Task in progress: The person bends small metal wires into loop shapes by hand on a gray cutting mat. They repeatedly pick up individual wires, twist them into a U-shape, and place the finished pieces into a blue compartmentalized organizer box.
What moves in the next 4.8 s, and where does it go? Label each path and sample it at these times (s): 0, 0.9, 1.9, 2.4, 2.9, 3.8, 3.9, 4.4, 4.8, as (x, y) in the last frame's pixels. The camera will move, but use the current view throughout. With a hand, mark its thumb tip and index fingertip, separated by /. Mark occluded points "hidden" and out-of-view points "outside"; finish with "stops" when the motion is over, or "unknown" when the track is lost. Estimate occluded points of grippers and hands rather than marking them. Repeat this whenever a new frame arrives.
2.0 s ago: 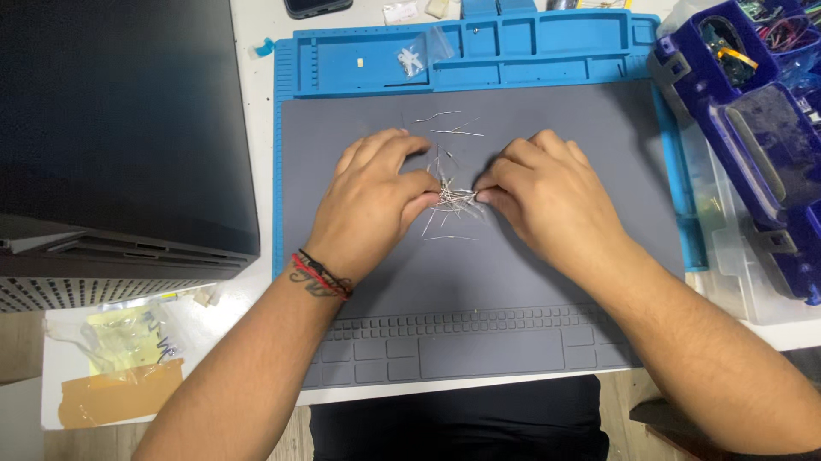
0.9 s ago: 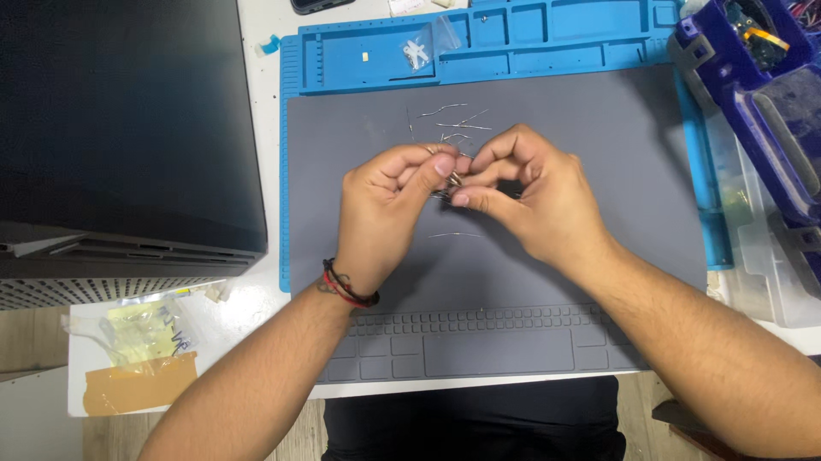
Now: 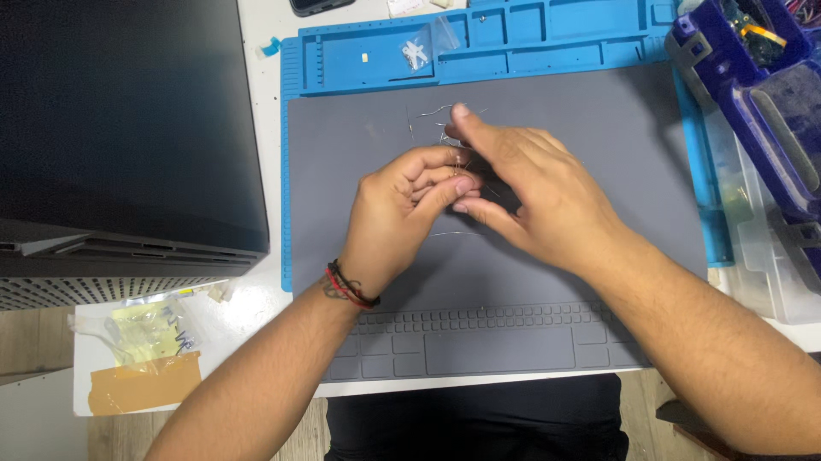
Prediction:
bundle of thin metal wires: (459, 174) (473, 183) (456, 186) (463, 205) (452, 197) (468, 191) (470, 195) (473, 194) (486, 189)
left hand: (466, 185)/(467, 161) (472, 196)/(480, 185) (466, 202)/(463, 131) (463, 220)/(461, 130) (459, 212)/(450, 118) (461, 202)/(467, 192) (459, 204)/(465, 195) (456, 203)/(471, 200) (473, 198)/(484, 197)
right hand: (458, 205)/(463, 118) (454, 240)/(451, 137) (481, 181)/(461, 179) (476, 201)/(458, 184) (467, 210)/(455, 192) (480, 184)/(478, 184) (482, 188)/(476, 188) (478, 180)/(488, 182) (477, 204)/(471, 182)

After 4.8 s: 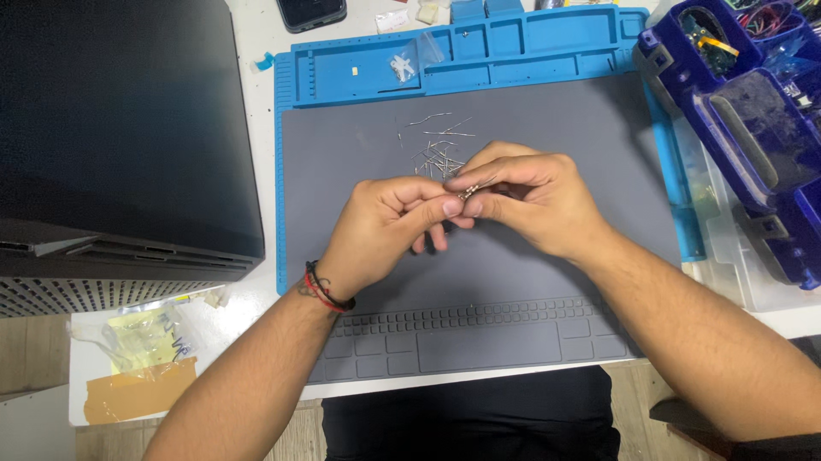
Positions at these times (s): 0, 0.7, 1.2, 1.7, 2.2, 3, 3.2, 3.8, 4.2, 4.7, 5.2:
bundle of thin metal wires: (470, 192) (722, 154) outside hidden hidden hidden hidden hidden hidden hidden hidden
left hand: (458, 200)/(469, 200) (453, 216)/(458, 205) (459, 231)/(456, 220) (447, 204)/(439, 196) (383, 175)/(393, 148) (393, 159)/(390, 161) (384, 169)/(391, 169) (441, 195)/(431, 164) (437, 182)/(434, 179) (438, 178)/(439, 179) (434, 176)/(436, 177)
right hand: (462, 206)/(456, 185) outside outside outside (775, 186)/(744, 160) (529, 155)/(526, 157) (488, 158)/(479, 159) (473, 164)/(480, 164) (454, 180)/(464, 170) (468, 173)/(470, 175) (480, 167)/(475, 175)

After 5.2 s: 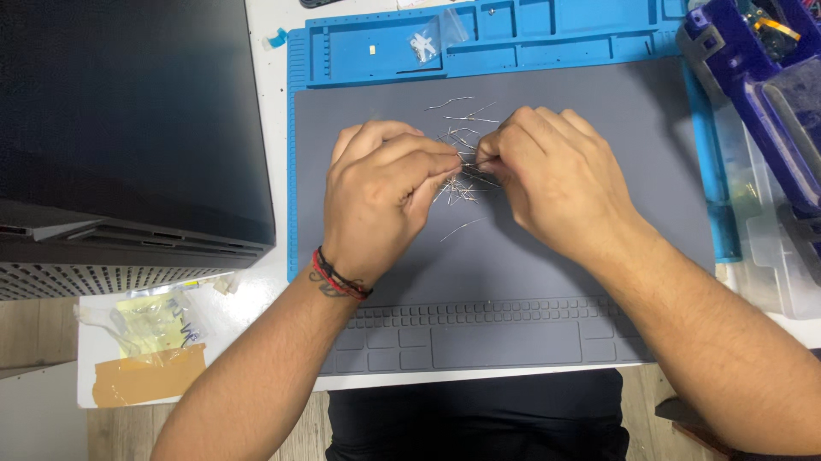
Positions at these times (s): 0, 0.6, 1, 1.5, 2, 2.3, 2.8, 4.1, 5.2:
bundle of thin metal wires: hidden hidden (456, 168) (452, 174) (448, 180) (449, 185) (455, 163) (470, 141) (457, 134)
left hand: (456, 161)/(458, 162) (449, 178)/(457, 174) (361, 148)/(385, 113) (407, 160)/(408, 161) (423, 178)/(439, 150) (424, 191)/(440, 188) (440, 170)/(443, 168) (462, 154)/(458, 108) (453, 144)/(461, 111)
right hand: (503, 153)/(498, 161) (494, 127)/(467, 80) (500, 154)/(463, 116) (471, 163)/(455, 151) (461, 190)/(456, 165) (466, 183)/(467, 176) (473, 162)/(471, 158) (480, 148)/(480, 135) (467, 143)/(486, 133)

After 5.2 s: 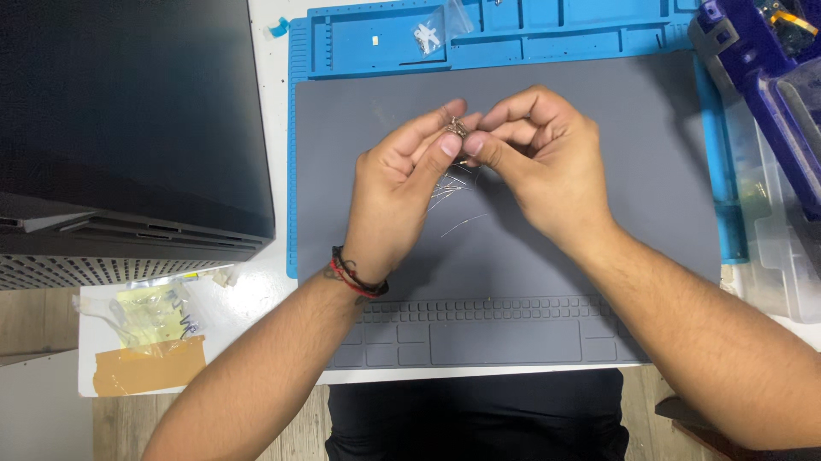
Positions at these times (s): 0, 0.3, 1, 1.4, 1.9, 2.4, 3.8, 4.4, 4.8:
left hand: (454, 140)/(462, 106) (449, 138)/(468, 133) (454, 139)/(464, 135) (464, 149)/(469, 153) (456, 140)/(456, 114) (457, 144)/(474, 140) (456, 157)/(466, 161) (640, 189)/(664, 172) outside
right hand: (468, 139)/(488, 128) (458, 149)/(493, 138) (470, 131)/(490, 109) (473, 127)/(487, 119) (498, 104)/(497, 94) (457, 152)/(483, 120) (462, 168)/(447, 124) (690, 177)/(690, 181) outside

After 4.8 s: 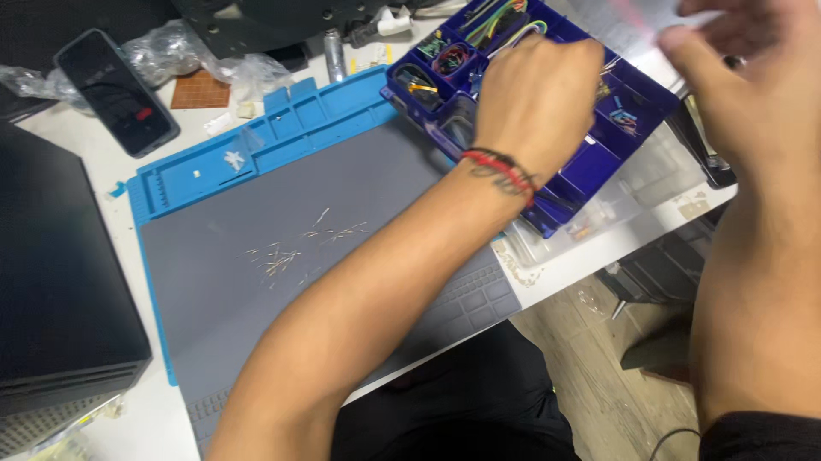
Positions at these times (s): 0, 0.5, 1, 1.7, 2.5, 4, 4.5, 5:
small bunch of thin metal wires: hidden hidden hidden (326, 239) (304, 247) (256, 222) (247, 218) (284, 211)
left hand: (564, 94)/(574, 86) (578, 75)/(596, 71) (608, 45)/(611, 34) (245, 252)/(248, 240) (270, 248)/(276, 249) (235, 238)/(241, 235) (234, 235)/(237, 234) (269, 227)/(278, 218)
right hand: (665, 32)/(688, 8) (677, 103)/(695, 80) (682, 83)/(670, 63) (355, 241)/(346, 221) (319, 244)/(321, 240) (315, 235)/(307, 207) (315, 229)/(324, 216) (289, 213)/(289, 216)

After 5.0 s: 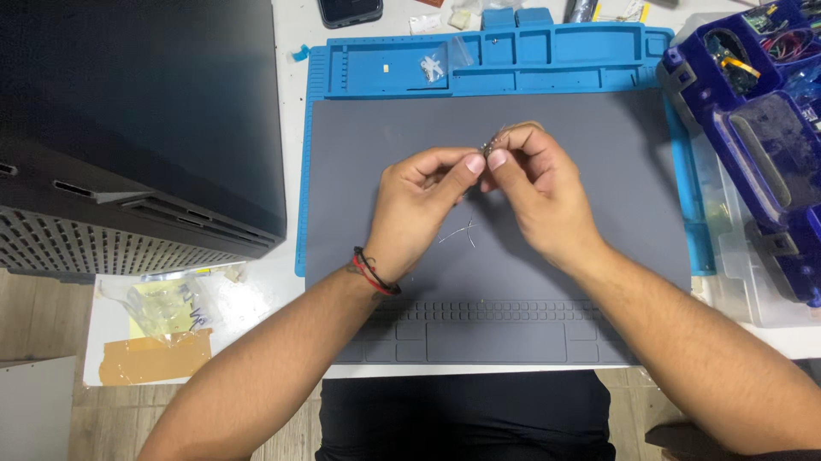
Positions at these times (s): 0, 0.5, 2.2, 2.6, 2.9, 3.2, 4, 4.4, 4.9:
small bunch of thin metal wires: (488, 149) (493, 154) outside hidden hidden hidden hidden hidden hidden
single thin metal wire: hidden hidden hidden (435, 177) (435, 177) (431, 180) (450, 163) (434, 162) (423, 135)
left hand: (478, 160)/(481, 153) (479, 167)/(488, 163) (451, 172)/(449, 162) (406, 160)/(405, 152) (400, 182)/(401, 167) (419, 181)/(401, 187) (437, 171)/(430, 173) (416, 170)/(412, 170) (413, 145)/(410, 142)
right hand: (496, 153)/(492, 157) (492, 163)/(501, 147) outside (813, 119)/(805, 171) (537, 221)/(532, 192) (447, 183)/(447, 169) (465, 171)/(474, 163) (475, 169)/(477, 157) (449, 177)/(459, 177)

